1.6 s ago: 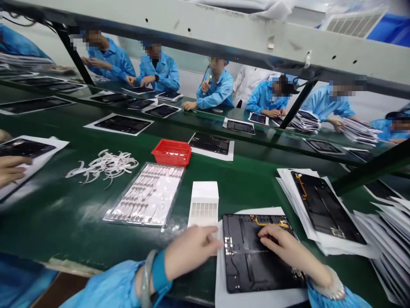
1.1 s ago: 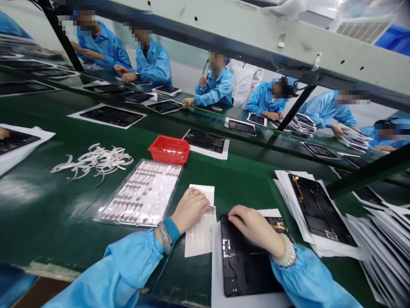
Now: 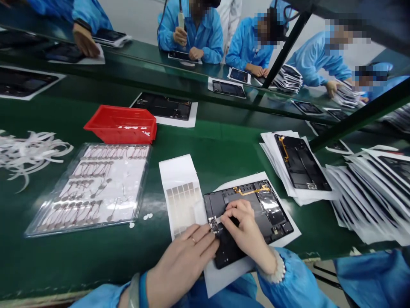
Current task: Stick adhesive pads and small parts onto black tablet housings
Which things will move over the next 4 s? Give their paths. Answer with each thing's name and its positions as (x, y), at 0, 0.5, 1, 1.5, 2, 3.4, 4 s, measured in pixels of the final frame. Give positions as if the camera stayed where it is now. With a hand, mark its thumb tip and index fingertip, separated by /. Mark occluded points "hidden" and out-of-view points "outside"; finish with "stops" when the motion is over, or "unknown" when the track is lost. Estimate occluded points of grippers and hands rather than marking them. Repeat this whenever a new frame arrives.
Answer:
left hand: (214, 248)/(217, 240) (212, 245)/(215, 231) (212, 247)/(215, 232) (213, 247)/(215, 232) (214, 250)/(215, 234) (125, 192)/(129, 195) (134, 246)/(144, 245)
right hand: (223, 215)/(222, 222) (222, 214)/(221, 222) (222, 214)/(221, 222) (222, 215)/(220, 222) (236, 204)/(234, 208) (232, 211)/(234, 213) (143, 236)/(155, 248)

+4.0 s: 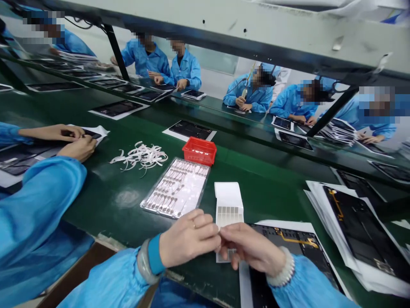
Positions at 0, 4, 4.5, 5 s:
black tablet housing on white liner: (296, 269) (287, 211) (245, 150) (245, 150)
black tablet housing on white liner: (356, 185) hidden hidden (327, 153)
right hand: (220, 231)/(218, 247) (375, 211)/(368, 207) unknown

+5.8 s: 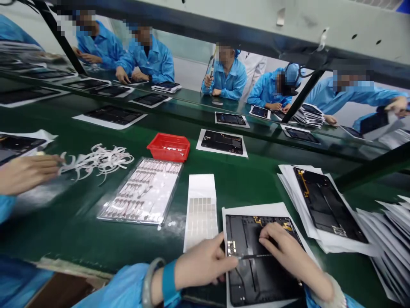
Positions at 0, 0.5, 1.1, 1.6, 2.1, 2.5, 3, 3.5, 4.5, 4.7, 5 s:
black tablet housing on white liner: (264, 258) (257, 252) stops
small gray adhesive pad: hidden (209, 202) (210, 205) (233, 251) (228, 253) stops
left hand: (232, 251)/(235, 236) (208, 201)/(204, 203) (208, 204)/(203, 203) (229, 286)/(230, 284) (223, 276)/(226, 269) (223, 276)/(225, 269) (217, 282)/(226, 273) (224, 285)/(227, 270) (229, 271)/(225, 256) (232, 284)/(226, 258) (162, 199)/(162, 201)
right hand: (263, 238)/(263, 245) (221, 203)/(219, 206) (216, 203)/(216, 207) (238, 246)/(237, 254) (234, 247)/(234, 257) (233, 248)/(232, 257) (233, 248)/(232, 257) (250, 234)/(247, 231) (247, 236)/(244, 235) (247, 238)/(244, 238) (246, 242)/(245, 239)

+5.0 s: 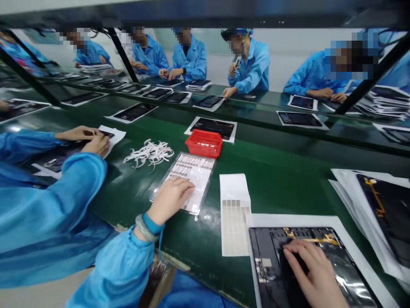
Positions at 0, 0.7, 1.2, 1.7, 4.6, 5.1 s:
black tablet housing on white liner: (301, 272) (301, 272) (301, 272) (301, 272) (287, 138) (259, 137)
black tablet housing on white liner: (389, 218) (389, 218) (389, 218) (389, 218) (389, 218) (401, 220)
small gray adhesive pad: (266, 263) (266, 263) hidden hidden (274, 135) hidden
left hand: (199, 193)/(199, 194) (191, 200)/(186, 202) (189, 200)/(188, 205) (194, 223)/(203, 221) unknown
right hand: (287, 255)/(285, 251) (262, 245)/(262, 250) (219, 229)/(222, 237) (193, 224)/(199, 228) (369, 138)/(363, 137) outside

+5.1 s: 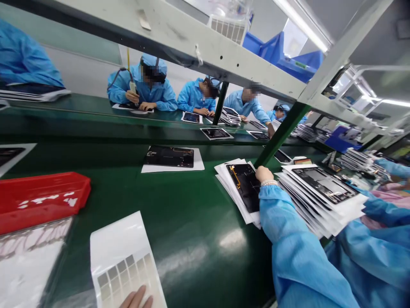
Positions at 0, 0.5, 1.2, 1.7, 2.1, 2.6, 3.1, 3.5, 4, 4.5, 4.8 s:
black tablet housing on white liner: (247, 187) (244, 184) (219, 252) (202, 281) (198, 283) stops
white sheet of adhesive pads: (125, 267) (125, 267) (125, 267) (127, 287) (123, 294) (103, 296) stops
small gray adhesive pad: hidden hidden hidden hidden (139, 257) (170, 273) (175, 307) (174, 307) outside (175, 305) (177, 303)
right hand: (252, 171)/(255, 170) (252, 170)/(255, 169) (236, 243)/(236, 241) (216, 265)/(233, 282) (135, 257)/(136, 255) (163, 277)/(167, 283) (175, 298)/outside (174, 297)/outside (174, 298)/outside (174, 298)/outside (192, 265)/(189, 259)

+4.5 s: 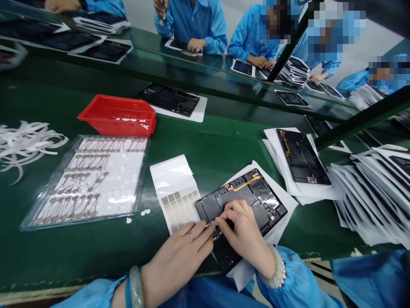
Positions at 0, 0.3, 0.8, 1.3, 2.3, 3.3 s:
small round wired part: hidden hidden hidden hidden (75, 166) (122, 226)
left hand: (207, 245)/(214, 239) (214, 245)/(212, 240) (217, 243)/(214, 238) (221, 264)/(216, 239) (69, 163)/(83, 162) (98, 240)/(120, 226)
right hand: (218, 218)/(220, 226) (234, 203)/(232, 198) (232, 203)/(229, 203) (232, 205)/(230, 206) (216, 215)/(218, 218) (129, 225)/(124, 237)

